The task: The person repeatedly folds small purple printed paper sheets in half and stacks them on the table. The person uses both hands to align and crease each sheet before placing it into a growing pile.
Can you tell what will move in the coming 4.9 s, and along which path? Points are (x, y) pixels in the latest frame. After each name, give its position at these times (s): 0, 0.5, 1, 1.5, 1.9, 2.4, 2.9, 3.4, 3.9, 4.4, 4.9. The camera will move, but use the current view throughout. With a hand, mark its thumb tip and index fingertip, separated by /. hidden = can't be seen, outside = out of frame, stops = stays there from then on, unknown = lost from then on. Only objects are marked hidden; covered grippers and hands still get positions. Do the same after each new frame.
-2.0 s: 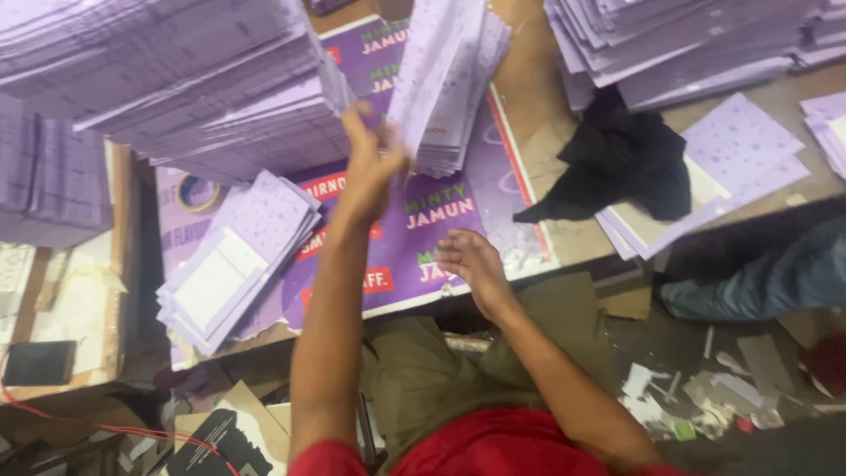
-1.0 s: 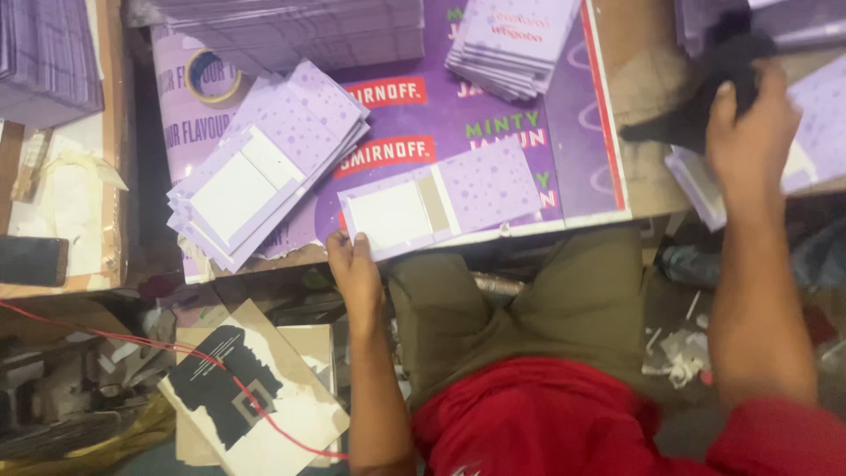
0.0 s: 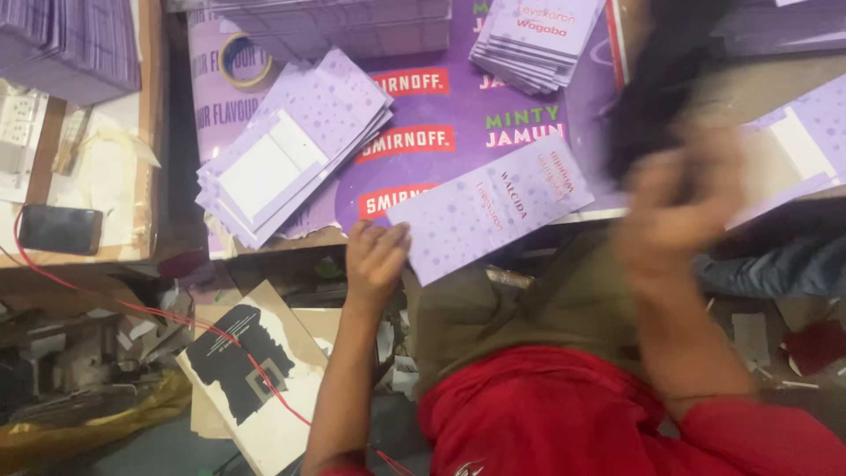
black cloth: (661, 93) (493, 173) (703, 132) stops
purple dotted paper sheet: (489, 209) (485, 191) (443, 172) (435, 185) (440, 188) (436, 189) (420, 192) (434, 186) (437, 188) (431, 196) (432, 193)
left hand: (399, 244)/(403, 241) (410, 231)/(410, 226) (370, 248)/(367, 235) (475, 221)/(454, 158) (493, 215)/(473, 159) (459, 187)/(438, 157) (451, 202)/(421, 154) (411, 194)/(377, 167) (379, 196)/(372, 185) (371, 193)/(368, 186) (369, 192)/(362, 180)
right hand: (669, 156)/(692, 131) (510, 167)/(520, 159) (584, 139)/(602, 101) (496, 163)/(512, 134) (484, 143)/(506, 115) (507, 193)/(516, 172) (463, 186)/(466, 157) (450, 179)/(447, 150) (449, 156)/(451, 149) (460, 225)/(444, 181) (442, 156)/(449, 151)

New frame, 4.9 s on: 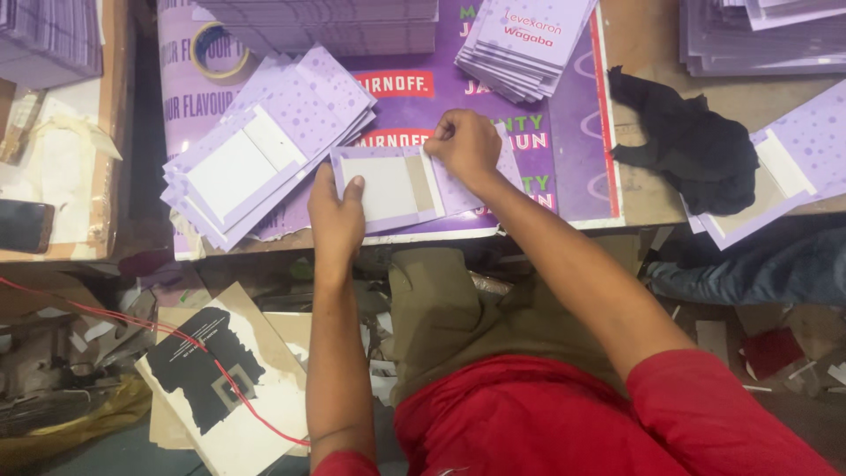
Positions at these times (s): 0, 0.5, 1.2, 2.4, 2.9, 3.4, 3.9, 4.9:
purple dotted paper sheet: (426, 185) (420, 183) (397, 187) (270, 141) stops
purple dotted paper sheet: (533, 26) (533, 26) (533, 26) outside (510, 55) (468, 176) (457, 178) (453, 173)
left hand: (357, 181)/(350, 167) (347, 185)/(345, 173) (367, 198)/(355, 187) (331, 147)/(309, 132) (324, 140)/(392, 116) (388, 188)/(382, 153) (413, 179)/(405, 151) (497, 194)/(482, 143)
right hand: (432, 147)/(439, 142) (455, 231)/(427, 161) (436, 194)/(429, 145) (575, 37)/(575, 35) (588, 165)/(583, 150) (572, 163)/(556, 158) (506, 163)/(533, 116) (499, 131)/(531, 128)

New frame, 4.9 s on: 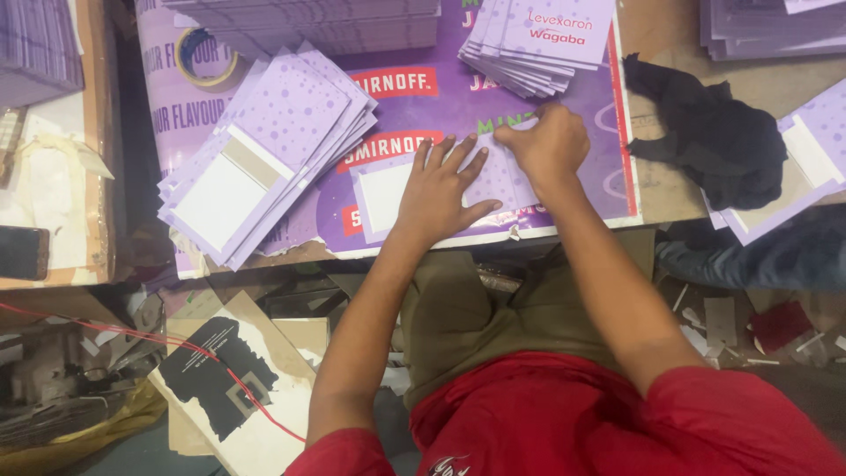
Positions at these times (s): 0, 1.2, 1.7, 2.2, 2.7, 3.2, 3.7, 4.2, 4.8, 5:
purple dotted paper sheet: (449, 188) (460, 184) (456, 188) (456, 185) (446, 180) (454, 177) (440, 174) (248, 154) (258, 158) (258, 158)
purple dotted paper sheet: (566, 20) (566, 20) (566, 20) (566, 20) (566, 20) (566, 20) (566, 20) (566, 20) outside outside
left hand: (497, 204)/(481, 149) (467, 175)/(448, 144) (460, 173)/(448, 145) (425, 179)/(395, 161) (383, 179)/(377, 170) (389, 172)/(389, 157) (364, 183)/(362, 170) (188, 193)/(170, 196) (272, 184)/(228, 171) (527, 70)/(490, 39)
right hand: (499, 134)/(533, 129) (519, 163)/(532, 143) (484, 197)/(491, 163) (474, 173)/(474, 159) (453, 149)/(465, 143) (474, 178)/(486, 174) (474, 221)/(476, 180) (563, 127)/(593, 108) (592, 35)/(611, 23) (589, 37)/(603, 33)

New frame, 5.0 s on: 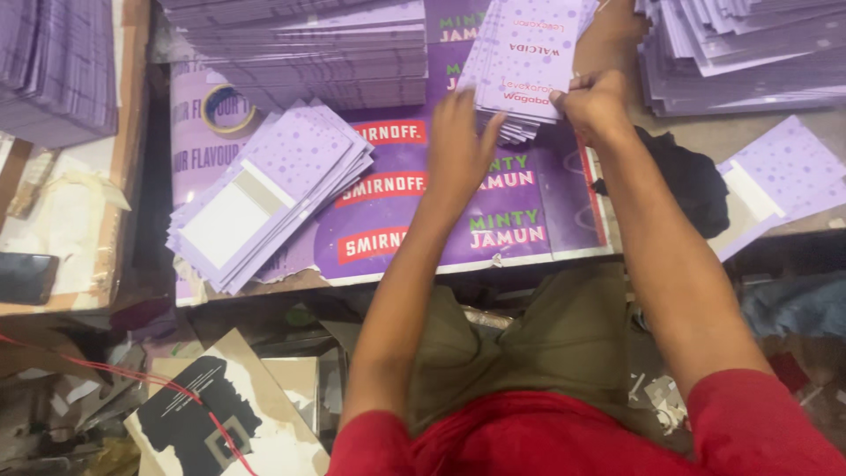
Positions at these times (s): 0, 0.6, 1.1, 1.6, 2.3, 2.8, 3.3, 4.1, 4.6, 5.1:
black cloth: (687, 188) (687, 188) (664, 180) (456, 210) (599, 192) (434, 201) (734, 172) (751, 166) stops
purple dotted paper sheet: (535, 50) (581, 18) (421, 216) (438, 224) (418, 196) (425, 217) (390, 226) (418, 230) (418, 221) (422, 234)
left hand: (501, 116)/(470, 92) (534, 74)/(520, 38) (358, 221)/(348, 200) (382, 233)/(370, 212) (377, 277)/(371, 284) (385, 296)/(385, 291) (316, 271)/(297, 254) (470, 237)/(449, 188) (461, 234)/(450, 191) (464, 241)/(448, 195)
right hand: (556, 94)/(568, 92) (577, 94)/(594, 58) (607, 178)/(638, 136) (440, 220)/(425, 196) (597, 216)/(600, 183) (414, 197)/(400, 171) (634, 148)/(669, 113) (461, 185)/(481, 169) (468, 223)/(497, 194) (455, 188)/(481, 173)

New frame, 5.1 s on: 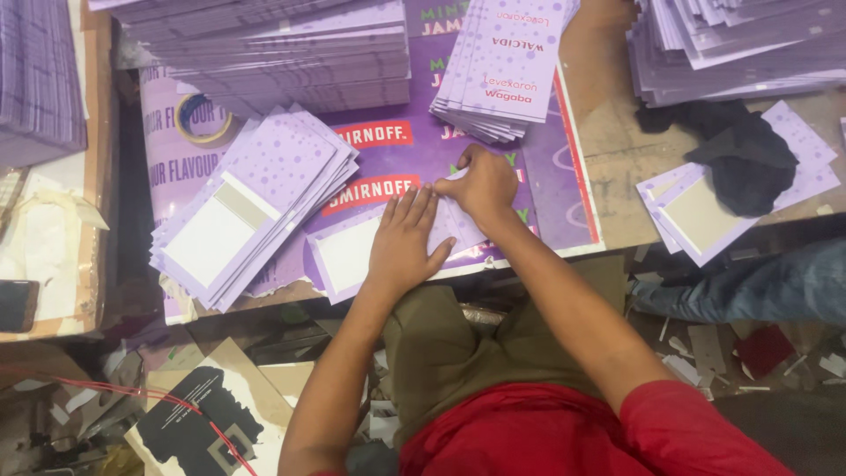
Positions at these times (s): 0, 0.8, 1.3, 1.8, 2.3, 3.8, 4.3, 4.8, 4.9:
purple dotted paper sheet: (403, 242) (401, 230) (398, 232) (400, 231) (399, 233) (425, 234) (438, 225) (420, 230) (422, 223)
left hand: (449, 240)/(431, 192) (452, 240)/(430, 190) (449, 240)/(426, 186) (441, 233)/(426, 182) (419, 235)/(417, 213) (460, 263)/(432, 202) (442, 240)/(426, 213) (384, 266)/(320, 252) (377, 261)/(332, 246)
right hand: (438, 184)/(464, 168) (444, 206)/(469, 160) (456, 223)/(483, 191) (470, 243)/(474, 196) (492, 199)/(481, 185) (454, 182)/(473, 160) (495, 224)/(510, 199) (435, 212)/(434, 202) (436, 211)/(437, 203)

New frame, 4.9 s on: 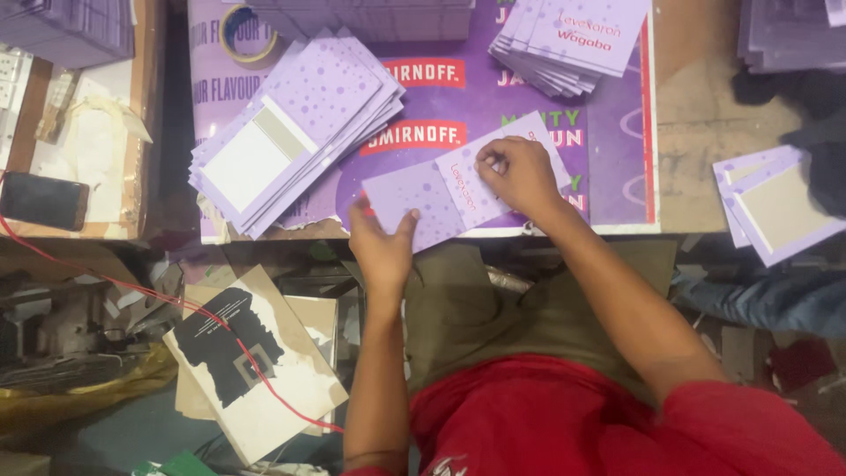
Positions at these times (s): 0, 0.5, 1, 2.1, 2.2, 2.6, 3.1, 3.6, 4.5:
purple dotted paper sheet: (465, 182) (473, 191) (463, 191) (460, 185) (460, 185) (468, 190) (453, 188) (443, 184) (428, 187)
left hand: (413, 215)/(370, 193) (418, 207)/(410, 195) (399, 203)/(394, 192) (352, 221)/(349, 211) (372, 212)/(371, 204) (403, 208)/(404, 189) (383, 191)/(375, 160) (373, 199)/(362, 179) (439, 202)/(418, 165)
right hand: (481, 172)/(483, 165) (466, 166)/(482, 162) (483, 225)/(475, 189) (481, 176)/(486, 163) (481, 177)/(488, 167) (465, 156)/(483, 153) (470, 192)/(481, 177) (460, 189)/(469, 162) (485, 158)/(486, 142)

